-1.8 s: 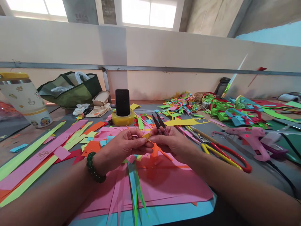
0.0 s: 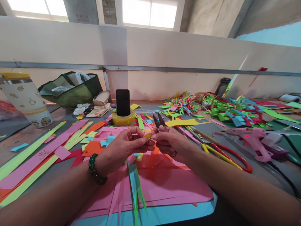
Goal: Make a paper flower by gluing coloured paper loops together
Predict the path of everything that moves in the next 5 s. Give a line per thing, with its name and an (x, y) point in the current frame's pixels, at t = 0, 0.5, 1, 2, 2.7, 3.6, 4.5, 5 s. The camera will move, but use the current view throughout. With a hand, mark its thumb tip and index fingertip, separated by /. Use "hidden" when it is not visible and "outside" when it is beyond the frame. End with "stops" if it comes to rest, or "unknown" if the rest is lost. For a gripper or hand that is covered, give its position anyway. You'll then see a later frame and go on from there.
black thread snips: (160, 124) (162, 126) (151, 137) (151, 138) stops
small yellow paper piece: (147, 136) (146, 136) (143, 131) (143, 133) (143, 133) (144, 134) stops
left hand: (153, 138)/(145, 139) (151, 139)/(147, 141) (146, 131)/(142, 134) (146, 134)/(144, 137) (146, 134)/(144, 137) (145, 135)/(144, 138) (146, 136)/(143, 139) (147, 136)/(143, 138)
right hand: (151, 137)/(155, 136) (148, 137)/(151, 140) (150, 130)/(156, 145) (149, 132)/(157, 146) (150, 132)/(156, 147) (152, 132)/(159, 148) (150, 135)/(161, 148) (150, 134)/(161, 149)

